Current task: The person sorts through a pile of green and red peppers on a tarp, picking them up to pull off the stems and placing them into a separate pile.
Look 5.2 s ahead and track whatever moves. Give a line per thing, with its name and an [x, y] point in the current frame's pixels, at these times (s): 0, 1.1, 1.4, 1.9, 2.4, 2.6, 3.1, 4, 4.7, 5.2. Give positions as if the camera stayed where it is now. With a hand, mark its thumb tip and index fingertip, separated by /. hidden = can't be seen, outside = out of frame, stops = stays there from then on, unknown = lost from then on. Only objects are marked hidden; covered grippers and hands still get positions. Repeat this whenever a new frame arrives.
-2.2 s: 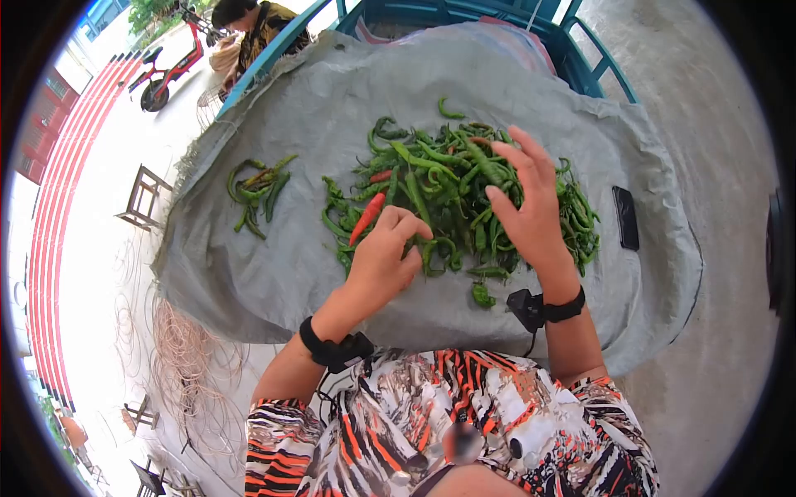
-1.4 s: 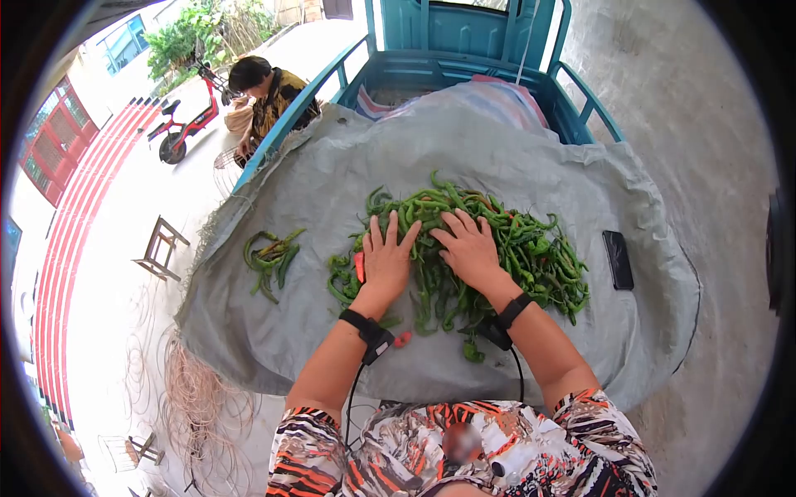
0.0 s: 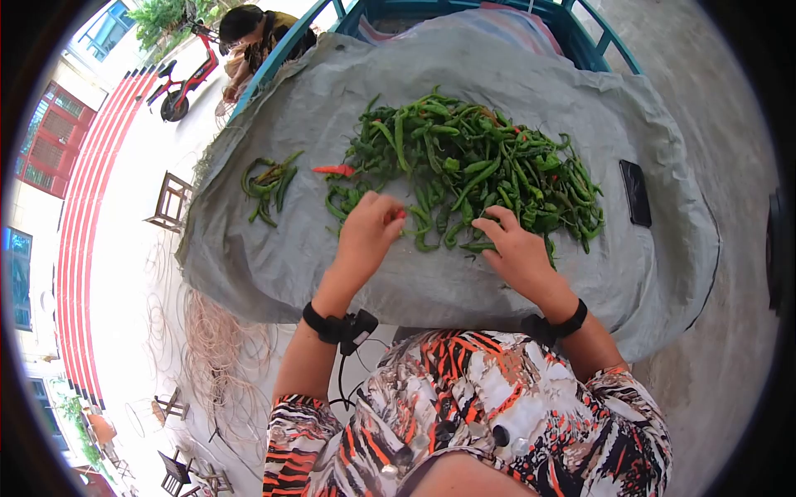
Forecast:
small wrinkled red pepper: [400, 214] [422, 182] stops
slender curved green pepper: hidden hidden hidden [556, 152] [538, 119] hidden hidden hidden hidden hidden
thick green pepper: hidden hidden hidden hidden [451, 211] [455, 169] hidden hidden hidden hidden
left hand: [399, 226]/[400, 210] [461, 249]/[470, 211] [462, 245]/[465, 211] [446, 226]/[452, 216] [448, 230]/[448, 225] [443, 198]/[444, 187] [485, 185]/[491, 161] [467, 186]/[466, 168] [481, 147]/[493, 123] [460, 101]/[463, 92]
right hand: [489, 251]/[479, 226] [536, 147]/[535, 132] [499, 205]/[505, 195] [549, 155]/[552, 150] [556, 130]/[563, 123] [533, 180]/[546, 167] [588, 189]/[585, 188] [571, 174]/[582, 149] [528, 171]/[528, 139] [569, 136]/[577, 110]

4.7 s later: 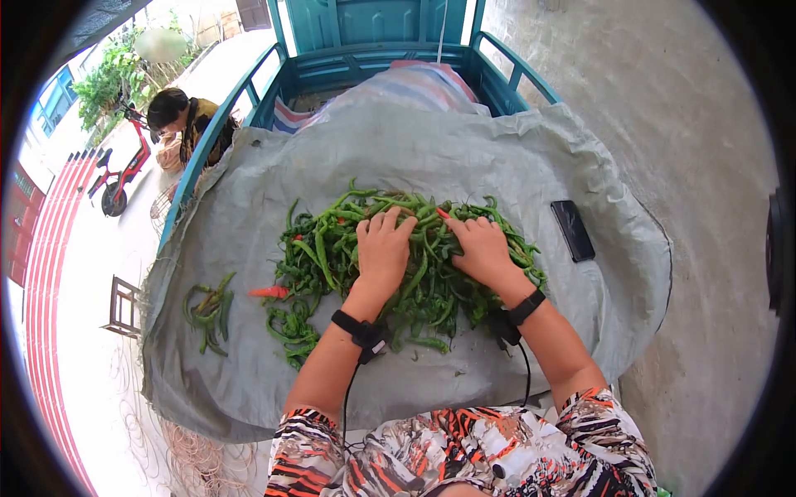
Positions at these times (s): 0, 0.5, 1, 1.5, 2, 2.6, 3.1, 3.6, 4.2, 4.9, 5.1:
pile of green peppers: [404, 258] [407, 259] [411, 258] [411, 257] [412, 262] [412, 262] [412, 262] [412, 262] [410, 247] [408, 230] [407, 232]
left hand: [405, 244]/[413, 218] [378, 196]/[379, 185] [356, 168]/[342, 154] [422, 297]/[431, 275] [411, 315]/[423, 310] [381, 236]/[388, 218] [402, 279]/[410, 268] [402, 237]/[389, 206] [403, 321]/[426, 283] [380, 258]/[400, 218] [379, 338]/[408, 300]
right hand: [458, 256]/[452, 223] [494, 206]/[499, 177] [512, 272]/[517, 241] [504, 302]/[497, 280] [502, 235]/[506, 212] [484, 283]/[482, 253] [484, 259]/[480, 251] [500, 214]/[505, 193] [442, 323]/[427, 275] [485, 266]/[483, 232] [523, 305]/[540, 260]

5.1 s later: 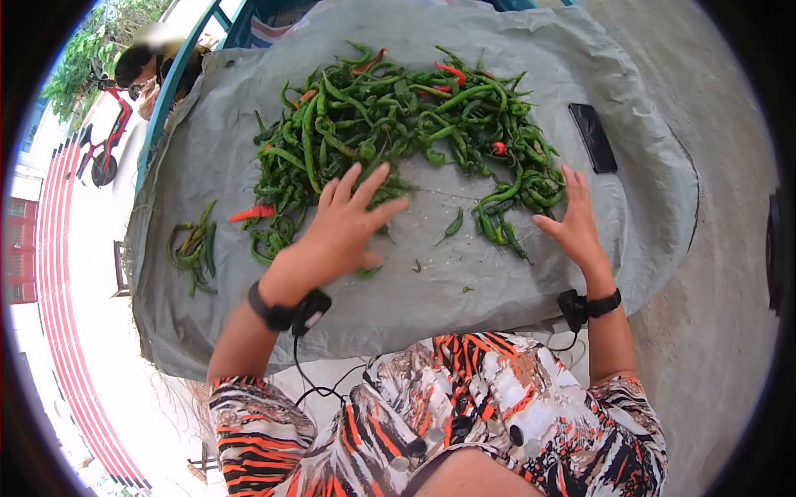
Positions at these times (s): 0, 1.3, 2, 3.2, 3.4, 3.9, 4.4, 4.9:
pile of green peppers: [398, 127] [377, 144] [372, 132] stops
curled light green pepper: hidden hidden hidden hidden [444, 219] [417, 234] [390, 227] [399, 235]
left hand: [372, 252]/[402, 206] [292, 261]/[266, 233] [330, 251]/[337, 258] [441, 229]/[427, 192] [439, 235]/[427, 197] [417, 248]/[416, 228] [400, 241]/[402, 224] [407, 250]/[409, 234]
right hand: [538, 215]/[560, 164] [448, 227]/[449, 181] [460, 121]/[439, 93] [473, 130]/[469, 113] [461, 185]/[458, 158] [451, 224]/[446, 207] [448, 229]/[440, 210] [431, 192]/[430, 177]

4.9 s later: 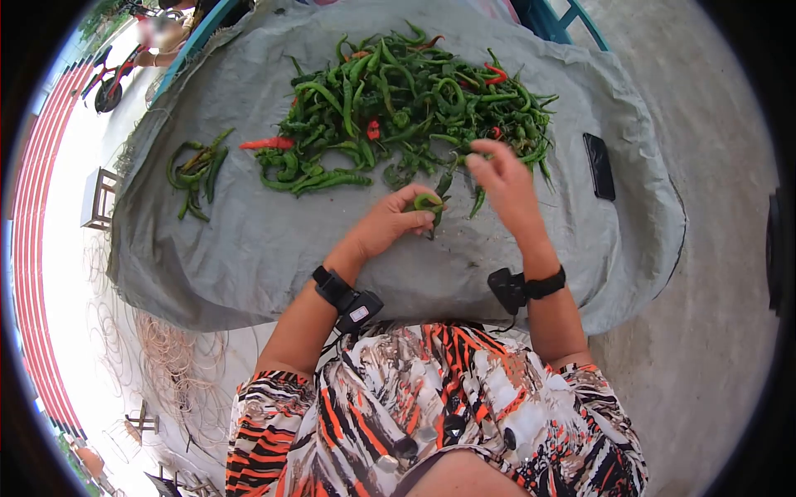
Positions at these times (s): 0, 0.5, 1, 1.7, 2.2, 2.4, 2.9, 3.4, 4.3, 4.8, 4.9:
curled light green pepper: [427, 201] [426, 193] [427, 191] [481, 158] [478, 136] hidden hidden hidden hidden hidden hidden
small dark green pepper: [443, 186] [446, 222] [462, 241] [411, 202] [428, 231] hidden hidden hidden hidden hidden hidden
long green pepper: [342, 180] [342, 180] [342, 180] [342, 180] [342, 180] [355, 180] [375, 168] [412, 190] [427, 219] hidden hidden
left hand: [432, 216]/[436, 202] [427, 208]/[432, 196] [421, 192]/[434, 191] [423, 205]/[426, 186] [385, 221]/[382, 180] [334, 194]/[337, 168] [362, 196]/[349, 175] [411, 209]/[407, 199] [430, 234]/[433, 210] [387, 192]/[403, 172] [388, 193]/[400, 174]
right hand: [473, 162]/[473, 150] [509, 135]/[500, 130] [463, 250]/[456, 236] [495, 164]/[492, 157] [445, 214]/[442, 211] [505, 164]/[508, 151] [484, 209]/[491, 187] [497, 199]/[502, 179] [452, 202]/[448, 192] [515, 134]/[508, 121] [488, 161]/[480, 148]

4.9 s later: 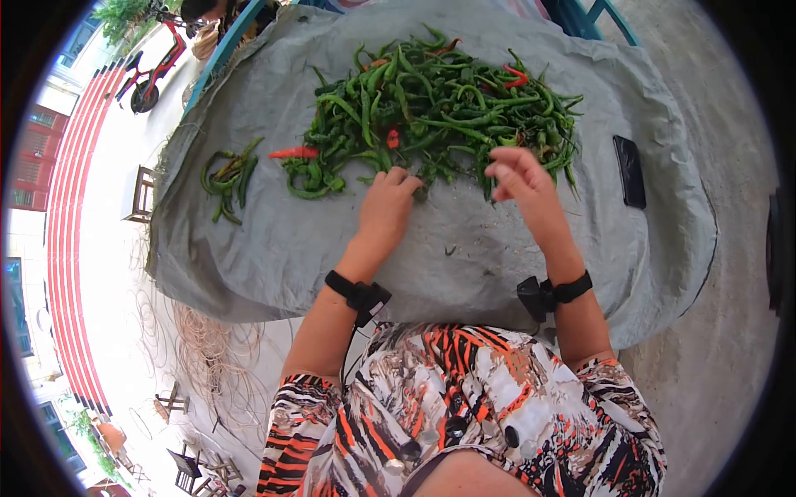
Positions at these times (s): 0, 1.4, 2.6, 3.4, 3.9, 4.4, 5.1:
large red pepper: [295, 153] [295, 153] [295, 153] [295, 153] [295, 153] [307, 150] [327, 147]
curved green pepper: hidden [369, 213] [416, 195] hidden hidden hidden hidden
left hand: [406, 200]/[418, 182] [358, 222]/[365, 203] [341, 181]/[356, 174] [397, 223]/[392, 210] [400, 240]/[387, 208] [322, 184]/[298, 132] [351, 175]/[346, 157]
right hand: [498, 172]/[492, 158] [375, 226]/[376, 206] [423, 185]/[422, 169] [430, 169]/[429, 156] [388, 225]/[388, 217] [470, 144]/[485, 121] [413, 204]/[413, 180]

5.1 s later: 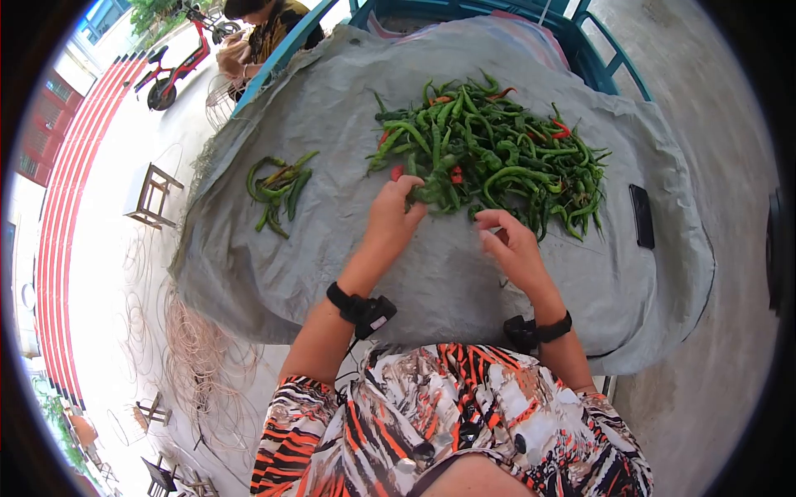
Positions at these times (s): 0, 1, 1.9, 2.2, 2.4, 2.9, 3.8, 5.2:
large red pepper: [397, 173] hidden hidden hidden hidden hidden [514, 222] hidden
wrinkled dark green pepper: hidden [453, 238] [479, 232] hidden hidden hidden hidden hidden
left hand: [424, 204]/[420, 187] [462, 248]/[461, 236] [464, 249]/[462, 229] [443, 222]/[453, 219] [441, 221]/[453, 220] [437, 220]/[454, 224] [456, 236]/[446, 213] [423, 226]/[433, 208]
right hand: [482, 237]/[480, 215] [460, 244]/[458, 220] [491, 220]/[482, 223] [545, 180]/[541, 168] [456, 273]/[451, 253] [527, 200]/[531, 188] [534, 227]/[532, 212] [493, 256]/[488, 244]

